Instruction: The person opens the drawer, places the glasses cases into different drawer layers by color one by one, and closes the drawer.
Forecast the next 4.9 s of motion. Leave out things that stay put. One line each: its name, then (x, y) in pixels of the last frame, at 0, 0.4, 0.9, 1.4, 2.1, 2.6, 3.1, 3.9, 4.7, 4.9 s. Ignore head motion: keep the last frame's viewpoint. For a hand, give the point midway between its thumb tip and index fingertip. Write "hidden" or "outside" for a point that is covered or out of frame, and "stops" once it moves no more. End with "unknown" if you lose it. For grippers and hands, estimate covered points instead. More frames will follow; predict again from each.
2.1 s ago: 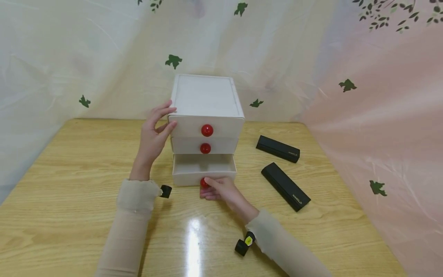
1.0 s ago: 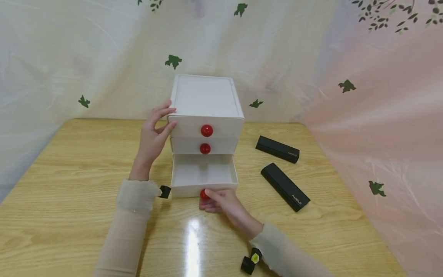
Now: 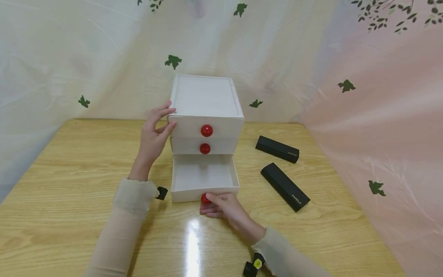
white drawer with red knob: (204, 189) (204, 192) (204, 196) stops
right hand: (205, 197) (205, 201) (204, 206) (204, 208) (210, 209) (221, 210) (233, 209) (250, 198) (269, 181) (275, 178)

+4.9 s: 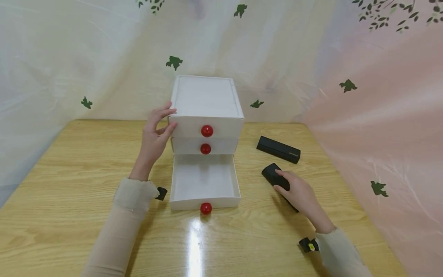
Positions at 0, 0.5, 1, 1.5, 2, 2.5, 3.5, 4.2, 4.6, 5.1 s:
black glasses case: (286, 187) (286, 187) (285, 187) (273, 175) (247, 174) (228, 177) (205, 177) (205, 175) (205, 171) (205, 169)
right hand: (275, 179) (281, 183) (280, 183) (271, 174) (246, 175) (227, 179) (203, 178) (202, 177) (202, 173) (204, 172)

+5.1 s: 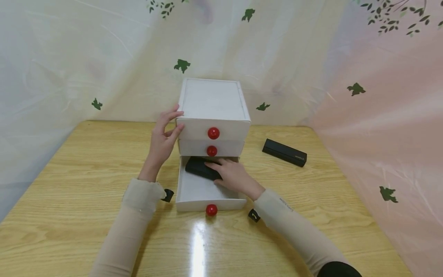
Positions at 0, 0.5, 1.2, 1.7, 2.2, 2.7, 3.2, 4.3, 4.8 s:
black glasses case: (285, 153) (285, 153) (285, 153) (285, 153) (285, 153) (285, 153) (284, 152) (276, 163) (274, 166)
right hand: (210, 174) (211, 169) (220, 173) (236, 172) (261, 163) (277, 155) (280, 152) (274, 163) (272, 167)

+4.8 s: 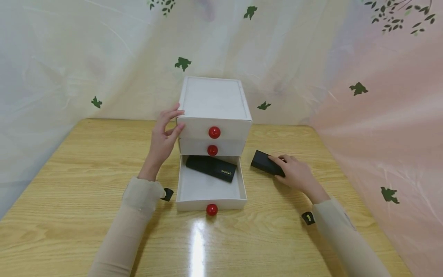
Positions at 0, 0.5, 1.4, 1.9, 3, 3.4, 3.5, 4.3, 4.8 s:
black glasses case: (275, 166) (272, 168) (240, 176) (214, 179) (210, 181) stops
right hand: (273, 167) (269, 170) (238, 178) (214, 181) (208, 183) (207, 185) (207, 186) (208, 185) (213, 181)

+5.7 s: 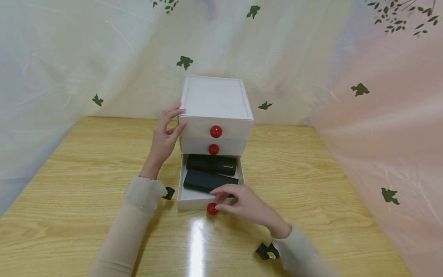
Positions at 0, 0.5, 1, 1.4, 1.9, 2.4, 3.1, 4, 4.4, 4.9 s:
white drawer with red knob: (211, 199) (211, 199) (211, 199) (212, 199) (212, 198) (211, 193) (211, 183) (211, 169) (211, 166) (211, 163)
right hand: (214, 202) (217, 217) (217, 217) (215, 215) (213, 212) (213, 205) (212, 195) (212, 180) (212, 175) (212, 172)

